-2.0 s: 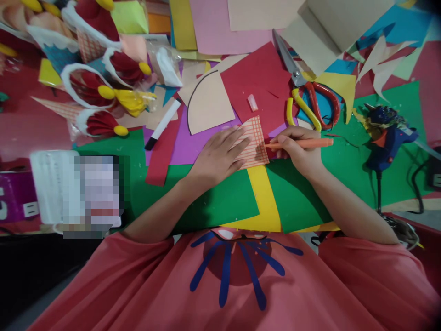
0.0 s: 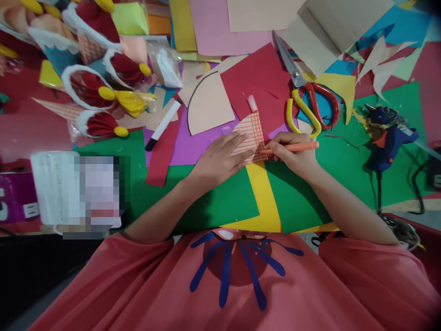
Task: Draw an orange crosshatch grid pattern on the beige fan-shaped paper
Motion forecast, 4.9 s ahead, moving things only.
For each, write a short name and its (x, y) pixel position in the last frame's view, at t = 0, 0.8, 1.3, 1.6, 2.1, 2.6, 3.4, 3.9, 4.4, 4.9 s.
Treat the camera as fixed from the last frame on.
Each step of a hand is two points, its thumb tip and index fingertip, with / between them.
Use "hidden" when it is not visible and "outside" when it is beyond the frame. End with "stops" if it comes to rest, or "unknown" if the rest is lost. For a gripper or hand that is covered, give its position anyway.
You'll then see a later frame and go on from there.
beige fan-shaped paper with orange grid: (250, 142) (250, 142) (256, 163) (256, 165) (256, 170) (257, 170) (257, 170) (255, 160) stops
orange marker pen: (290, 148) (293, 147) (302, 140) (305, 139) (299, 140) (292, 144) (290, 144) (298, 143) (287, 144) (287, 144)
left hand: (244, 162)/(252, 152) (245, 161)/(253, 152) (246, 173)/(259, 163) (247, 171)/(260, 156) (247, 178)/(259, 160) (250, 179)/(259, 160) (251, 179)/(258, 160) (251, 172)/(254, 146) stops
right hand: (268, 144)/(270, 154) (273, 147)/(272, 155) (280, 131)/(275, 140) (282, 128)/(277, 137) (277, 129)/(273, 138) (271, 136)/(268, 143) (270, 137)/(267, 146) (274, 134)/(272, 143) (265, 139)/(263, 144) (266, 139)/(264, 145)

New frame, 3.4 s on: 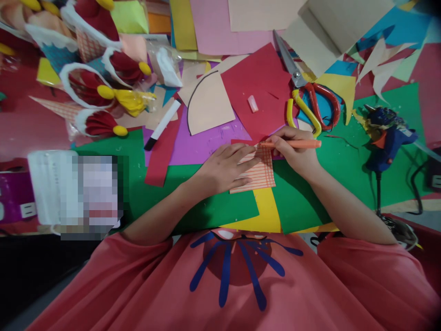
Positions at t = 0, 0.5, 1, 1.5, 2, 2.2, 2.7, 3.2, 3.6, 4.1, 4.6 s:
beige fan-shaped paper with orange grid: (257, 170) (255, 160) (255, 161) (255, 160) (255, 156) (255, 154) (255, 153) (254, 153) stops
left hand: (251, 179)/(258, 160) (251, 172)/(254, 146) (251, 172)/(254, 147) (252, 172)/(254, 146) (249, 168)/(253, 144) (246, 166)/(252, 142) (245, 164)/(253, 143) (245, 164)/(253, 143) (243, 161)/(252, 142) (245, 161)/(253, 151) (244, 160)/(253, 153)

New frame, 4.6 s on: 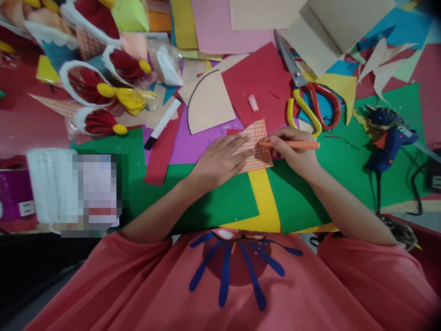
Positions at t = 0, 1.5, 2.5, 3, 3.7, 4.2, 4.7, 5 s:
right hand: (268, 137)/(267, 145) (268, 142)/(268, 150) (271, 140)/(269, 149) (270, 146)/(270, 155) (273, 144)/(273, 153) (269, 146)/(270, 156) (270, 146)/(271, 156) (269, 150)/(273, 160)

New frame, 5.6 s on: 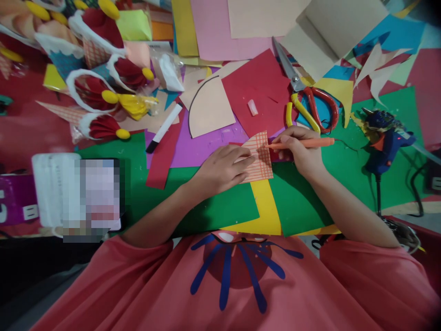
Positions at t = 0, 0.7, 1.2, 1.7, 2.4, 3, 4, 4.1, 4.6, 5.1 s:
beige fan-shaped paper with orange grid: (255, 160) (258, 170) (258, 171) (258, 171) (257, 162) (257, 161) (256, 154) stops
orange marker pen: (301, 143) (296, 146) (288, 147) (288, 148) stops
left hand: (248, 172)/(256, 158) (249, 176)/(257, 164) (249, 177)/(257, 165) (249, 176)/(256, 165) (249, 172)/(255, 157) (249, 172)/(255, 155) (247, 167)/(254, 149) (246, 166)/(254, 148) (243, 164)/(253, 154) (245, 165)/(253, 156)
right hand: (280, 136)/(276, 145) (275, 138)/(271, 144) (267, 141)/(265, 148) (268, 141)/(266, 150) (271, 140)/(268, 148) (269, 143)/(268, 153) (273, 141)/(271, 151) (274, 140)/(270, 149) (267, 143)/(270, 151) (267, 146)/(273, 155)

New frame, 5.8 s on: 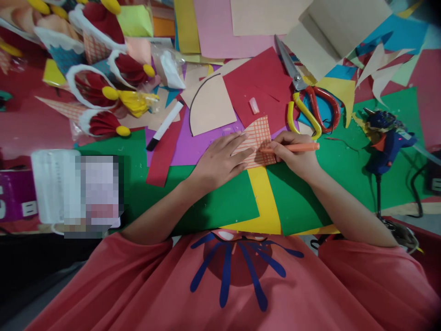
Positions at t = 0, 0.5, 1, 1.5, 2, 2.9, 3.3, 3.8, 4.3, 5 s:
beige fan-shaped paper with orange grid: (256, 146) (257, 146) (257, 145) (257, 145) (258, 153) (261, 162) (261, 162) (262, 161) (260, 155) (260, 155)
orange marker pen: (289, 148) (292, 148) (291, 151) (290, 153) (302, 142) (289, 144) (289, 144) (297, 143) (288, 145) (294, 145)
left hand: (245, 163)/(253, 150) (246, 164)/(254, 150) (247, 163)/(254, 150) (246, 164)/(254, 150) (246, 165)/(256, 157) (250, 173)/(260, 163) (249, 173)/(262, 163) (249, 170)/(259, 162) (246, 165)/(255, 153) (247, 165)/(256, 153)
right hand: (267, 143)/(271, 152) (269, 143)/(273, 153) (269, 149)/(275, 158) (268, 154)/(275, 162) (281, 134)/(277, 141) (268, 138)/(264, 143) (268, 136)/(265, 142) (275, 135)/(271, 144) (267, 139)/(266, 144) (272, 137)/(271, 146)

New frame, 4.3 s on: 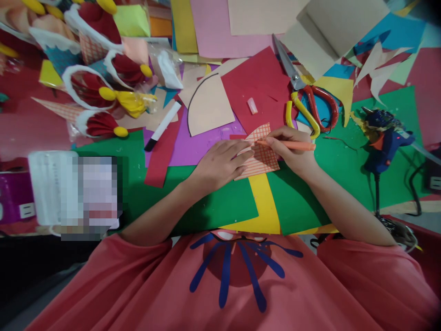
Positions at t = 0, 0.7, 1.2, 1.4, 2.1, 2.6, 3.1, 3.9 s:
beige fan-shaped paper with orange grid: (258, 154) (258, 155) (258, 150) (258, 148) stops
right hand: (266, 139)/(264, 143) (271, 137)/(270, 146) (267, 140)/(265, 147) (269, 143)/(269, 151) (267, 143)/(266, 150) (270, 141)/(272, 151) (270, 147)/(273, 156) (270, 147)/(272, 155)

